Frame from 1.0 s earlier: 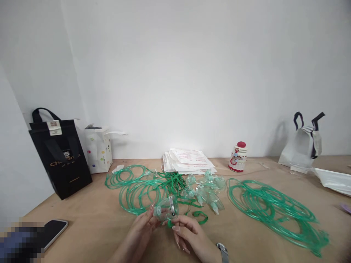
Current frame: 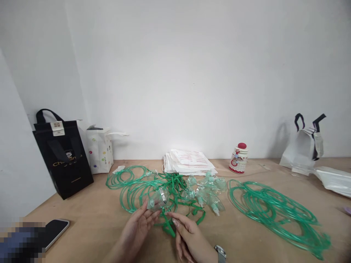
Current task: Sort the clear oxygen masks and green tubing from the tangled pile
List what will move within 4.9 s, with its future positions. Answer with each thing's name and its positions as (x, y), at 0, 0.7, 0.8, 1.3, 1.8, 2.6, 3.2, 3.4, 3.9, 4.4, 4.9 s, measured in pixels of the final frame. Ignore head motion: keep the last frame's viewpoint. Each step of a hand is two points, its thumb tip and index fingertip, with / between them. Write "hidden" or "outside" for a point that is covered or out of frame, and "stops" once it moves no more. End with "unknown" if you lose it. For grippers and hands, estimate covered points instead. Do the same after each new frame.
clear oxygen mask: (159, 201) (165, 212) (163, 210) (158, 198) (166, 214) (170, 218) (172, 221) (174, 224) (169, 218) (168, 221) (170, 226)
green elastic strap: (175, 225) (176, 234) (176, 234) (187, 218) stops
metal nose clip: (163, 196) (172, 211) (170, 209) (164, 194) (169, 202) (179, 217) (180, 218) (182, 219) (177, 217) (177, 219) (180, 223)
left hand: (150, 201)/(155, 201) (157, 208)/(160, 208) (156, 207)/(157, 207) (148, 202)/(149, 199) (162, 218)/(161, 208) (164, 221)/(167, 214) (168, 226)/(170, 217) (169, 230)/(172, 221) (160, 215)/(163, 212) (163, 217)/(164, 215) (162, 218)/(166, 218)
right hand: (174, 218)/(165, 218) (168, 226)/(174, 238) (168, 228)/(175, 241) (188, 200)/(185, 195) (178, 216)/(177, 209) (178, 222)/(177, 221) (179, 219)/(183, 222) (180, 220)/(187, 224) (178, 217)/(177, 206) (175, 223)/(179, 216) (174, 228)/(181, 220)

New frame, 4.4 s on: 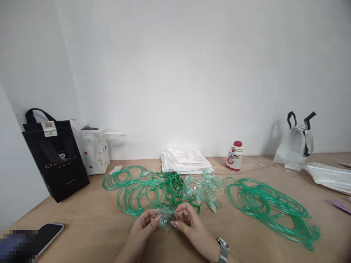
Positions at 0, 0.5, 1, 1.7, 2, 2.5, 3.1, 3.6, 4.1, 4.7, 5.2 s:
clear oxygen mask: (166, 220) (168, 225) (167, 224) (168, 231) (167, 234) (162, 238) (150, 209) (148, 210) (148, 210) (148, 212) (190, 187)
metal nose clip: (175, 218) (177, 221) (177, 221) hidden hidden hidden (175, 213) (172, 228) (170, 228) hidden hidden
left hand: (161, 216)/(162, 214) (160, 217)/(163, 217) (162, 218)/(162, 218) (164, 220)/(164, 223) (164, 219)/(164, 225) (161, 216)/(158, 227) (146, 200)/(145, 206) (169, 228)/(170, 237) (165, 225)/(166, 236) (152, 209)/(149, 205) (154, 211)/(155, 200)
right hand: (173, 221)/(177, 214) (172, 227)/(179, 218) (176, 227)/(177, 220) (168, 248)/(177, 230) (167, 247)/(178, 236) (163, 249)/(175, 246) (178, 211)/(187, 225) (174, 220)/(182, 231) (172, 220)/(177, 234) (177, 211)/(174, 203) (189, 194)/(194, 176)

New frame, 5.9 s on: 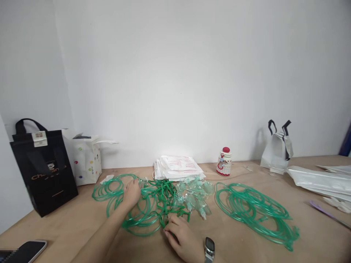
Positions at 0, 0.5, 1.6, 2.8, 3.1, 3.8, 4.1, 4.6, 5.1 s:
clear oxygen mask with tube connector: (141, 182) (138, 175) (149, 222) (123, 203) (147, 221) (152, 231) (150, 224) (142, 211) (139, 211)
green elastic strap: hidden (150, 178) (154, 211) (147, 213) (154, 218) (169, 228) (154, 230) (152, 225) (150, 226)
coiled green tubing: (118, 187) (127, 200) (122, 212) (125, 215) (121, 212) (122, 213) (123, 212) stops
left hand: (143, 184)/(141, 179) (136, 179)/(133, 178) (146, 223)/(147, 237) (121, 199)/(119, 217) (142, 218)/(142, 234) (148, 225)/(147, 245) (145, 218)/(144, 236) (137, 210)/(135, 231) (132, 207)/(131, 223)
right hand: (168, 231)/(164, 235) (168, 230)/(165, 235) (167, 229)/(163, 217) (174, 213)/(172, 221) (161, 232)/(159, 212) (160, 235)/(163, 240) (163, 233)/(166, 244) (166, 227)/(168, 240) (165, 228)/(168, 241)

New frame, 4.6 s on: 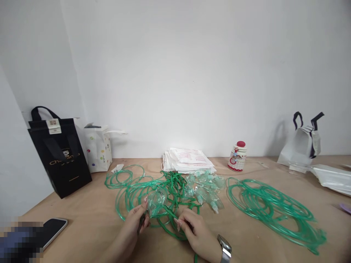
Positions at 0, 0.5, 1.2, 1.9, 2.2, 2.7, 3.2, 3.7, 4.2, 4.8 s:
clear oxygen mask with tube connector: (156, 202) (153, 201) (170, 227) (163, 215) (167, 219) (167, 229) (161, 233) (162, 234) (167, 236) (167, 235)
green elastic strap: (171, 219) (170, 219) (186, 246) (196, 262) stops
coiled green tubing: (136, 199) (136, 199) (137, 204) (137, 201) (138, 203) (137, 205) stops
left hand: (150, 200)/(148, 219) (145, 196)/(144, 212) (163, 218)/(161, 234) (160, 215)/(152, 223) (161, 217)/(157, 229) (159, 215)/(162, 210) (164, 220)/(161, 227) (167, 224)/(165, 229) (168, 226)/(169, 232) (169, 226)/(170, 234)
right hand: (179, 218)/(181, 231) (178, 220)/(181, 232) (171, 224)/(178, 238) (189, 197)/(187, 184) (177, 220)/(173, 200) (176, 228)/(181, 235) (172, 230)/(171, 222) (175, 233)/(167, 224) (176, 240)/(171, 231) (175, 245)/(172, 231)

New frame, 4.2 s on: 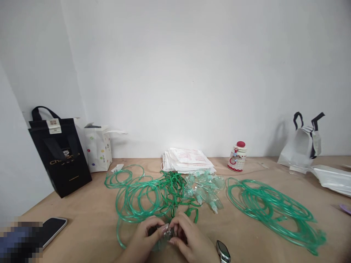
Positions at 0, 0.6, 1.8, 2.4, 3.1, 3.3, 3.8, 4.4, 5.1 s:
left hand: (167, 226)/(168, 232) (168, 225)/(169, 234) (166, 223)/(167, 232) (167, 226)/(168, 237) (168, 224)/(167, 234) (167, 223)/(167, 234) (166, 227)/(166, 240) (165, 218)/(160, 232) (166, 229)/(166, 242)
right hand: (175, 240)/(170, 231) (174, 244)/(171, 231) (172, 238)/(171, 227) (174, 245)/(173, 231) (169, 237)/(171, 237) (167, 233)/(168, 238) (164, 238)/(177, 236) (173, 231)/(167, 225) (175, 221)/(174, 232)

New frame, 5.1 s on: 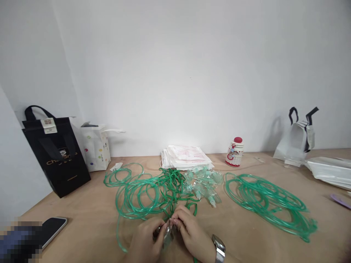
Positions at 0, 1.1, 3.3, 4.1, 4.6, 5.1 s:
clear oxygen mask with tube connector: (168, 233) (166, 231) (169, 227) (170, 235) (172, 229) (175, 215)
left hand: (166, 224)/(166, 236) (169, 215)/(164, 227) unknown
right hand: (175, 216)/(174, 226) (173, 216)/(169, 224) (176, 234)/(168, 238) (172, 218)/(166, 214) (175, 215)/(170, 212) unknown

